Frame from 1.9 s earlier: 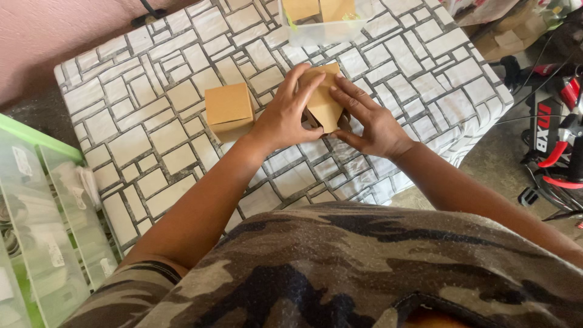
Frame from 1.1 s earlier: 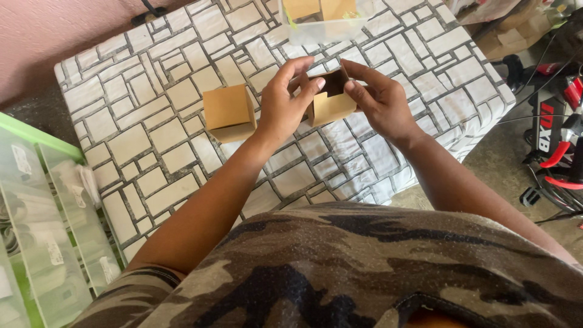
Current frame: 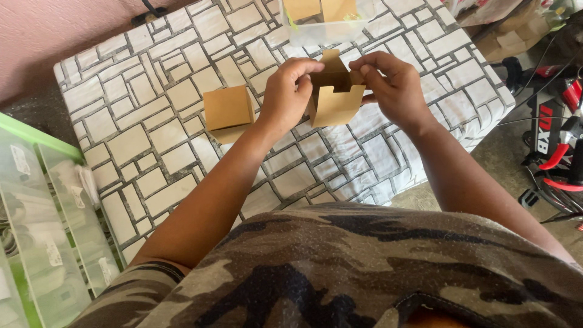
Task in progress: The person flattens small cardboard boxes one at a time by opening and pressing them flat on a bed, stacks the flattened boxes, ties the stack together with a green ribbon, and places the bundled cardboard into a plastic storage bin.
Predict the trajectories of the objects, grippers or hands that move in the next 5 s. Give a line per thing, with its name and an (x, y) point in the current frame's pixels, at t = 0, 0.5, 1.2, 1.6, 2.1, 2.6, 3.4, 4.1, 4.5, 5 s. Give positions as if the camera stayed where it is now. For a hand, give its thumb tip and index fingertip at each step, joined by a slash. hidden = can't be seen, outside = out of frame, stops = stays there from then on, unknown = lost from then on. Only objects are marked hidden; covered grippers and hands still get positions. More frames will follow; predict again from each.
left hand: (306, 77)/(320, 66) (321, 80)/(323, 60) (328, 98)/(326, 82) (328, 95)/(320, 57) (329, 103)/(325, 68) (326, 103)/(327, 75) (330, 95)/(329, 73) (345, 115)/(316, 57) (338, 116)/(314, 60) (336, 123)/(326, 76)
right hand: (362, 66)/(353, 64) (346, 90)/(356, 67) (343, 97)/(358, 55) (345, 97)/(360, 60) (346, 95)/(349, 79) (351, 91)/(352, 72) (346, 97)/(345, 80) (342, 114)/(345, 79) (358, 77)/(358, 55) (340, 105)/(339, 81)

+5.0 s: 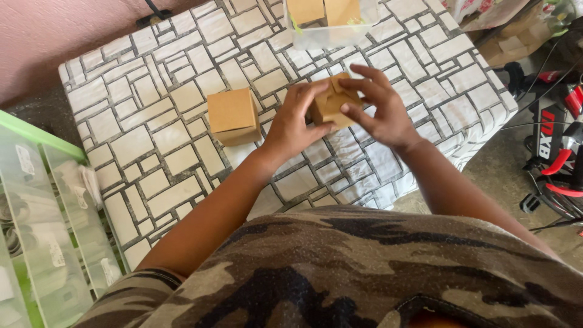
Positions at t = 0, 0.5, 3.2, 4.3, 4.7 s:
small brown cardboard box: (335, 101) (326, 95) (282, 86) stops
small brown cardboard box: (324, 12) (324, 12) hidden (363, 101) (355, 99)
left hand: (338, 126)/(328, 80) (290, 74)/(296, 93) (324, 76)/(290, 20) (380, 148)/(326, 52) (370, 144)/(337, 70)
right hand: (342, 109)/(341, 84) (331, 100)/(330, 77) unknown

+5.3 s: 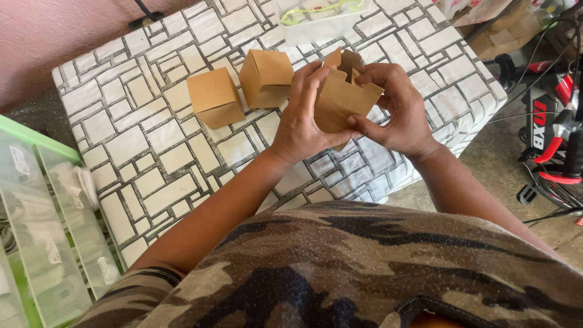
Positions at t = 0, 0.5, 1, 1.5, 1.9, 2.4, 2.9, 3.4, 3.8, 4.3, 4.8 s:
small brown cardboard box: (345, 98) (344, 95) (339, 98) (339, 100) (335, 101) (331, 102) (331, 106) (331, 108) (331, 108) (335, 110) (335, 115)
left hand: (359, 136)/(330, 65) (362, 124)/(318, 47) (354, 134)/(329, 74) (348, 131)/(329, 78) (346, 130)/(328, 83) (345, 129)/(315, 66) (344, 127)/(329, 88) (344, 127)/(330, 85) (343, 128)/(327, 86) (345, 131)/(328, 91) (346, 137)/(329, 98)
right hand: (349, 119)/(361, 79) (351, 116)/(359, 70) (350, 122)/(349, 77) (348, 118)/(347, 88) (345, 113)/(346, 83) (348, 86)/(350, 67) (350, 87)/(358, 46) (340, 82)/(335, 73) (336, 80)/(337, 67) (336, 80)/(332, 68) (336, 93)/(331, 81)

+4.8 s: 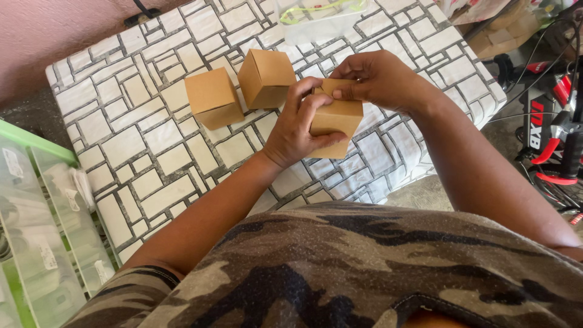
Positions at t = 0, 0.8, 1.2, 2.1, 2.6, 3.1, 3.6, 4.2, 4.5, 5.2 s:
small brown cardboard box: (335, 116) (337, 115) (331, 111) (335, 107) (340, 104) (339, 107) stops
left hand: (346, 138)/(329, 99) (346, 138)/(329, 101) (346, 126)/(322, 80) (333, 110)/(319, 92) (323, 100)/(319, 72) (336, 112)/(315, 72) (319, 113)/(318, 74) (328, 121)/(332, 108) (325, 129)/(334, 115) (324, 131)/(333, 117)
right hand: (336, 93)/(330, 81) (337, 95)/(334, 80) (347, 71)/(333, 60) (364, 71)/(356, 101) (352, 94)/(346, 88) (361, 92)/(353, 70) (352, 116)/(344, 100) (348, 119)/(347, 105) (346, 124)/(348, 115) (352, 132)/(350, 121)

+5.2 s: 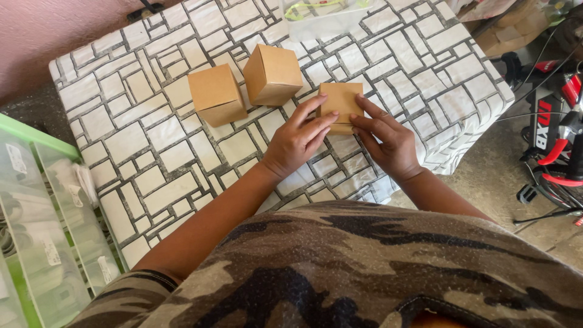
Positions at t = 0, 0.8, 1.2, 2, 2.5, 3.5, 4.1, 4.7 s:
small brown cardboard box: (217, 94) (181, 96) (184, 103) stops
small brown cardboard box: (272, 75) (249, 77) (232, 71) (260, 64) stops
small brown cardboard box: (341, 108) (334, 101) (321, 88) (332, 103) stops
left hand: (328, 129)/(337, 115) (256, 101)/(247, 50) (255, 93)/(231, 38) (326, 127)/(314, 77) (324, 127)/(312, 77) (326, 132)/(311, 66) stops
right hand: (356, 130)/(354, 119) (340, 124)/(344, 85) (331, 111)/(329, 72) (346, 121)/(341, 83) (342, 117)/(332, 78) (344, 63)/(347, 60) (350, 44)/(348, 34) (358, 26)/(350, 34)

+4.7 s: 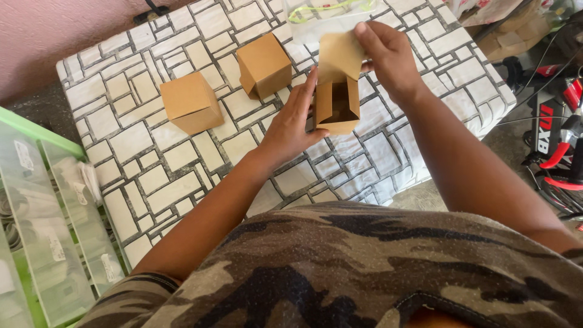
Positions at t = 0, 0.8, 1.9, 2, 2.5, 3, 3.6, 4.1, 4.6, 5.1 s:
small brown cardboard box: (338, 103) (338, 99) (362, 95) (362, 96) (374, 86) (369, 87) (355, 94) (353, 96) (343, 104) (340, 113)
left hand: (330, 136)/(313, 65) (314, 104)/(296, 66) (310, 79)/(318, 88) (312, 79)/(318, 86) (365, 118)/(357, 94) (355, 120)/(345, 97) (337, 122)/(334, 102) (327, 99)/(326, 102) (322, 104)/(321, 112) (312, 105)/(317, 115)
right hand: (361, 29)/(353, 37) (364, 102)/(362, 91) (374, 108)/(366, 100) (374, 111)/(366, 101) (378, 98)/(371, 90) (381, 102)/(373, 94) (341, 131)/(360, 86) (352, 131)/(351, 99) (339, 137)/(332, 106) (336, 152)/(330, 116)

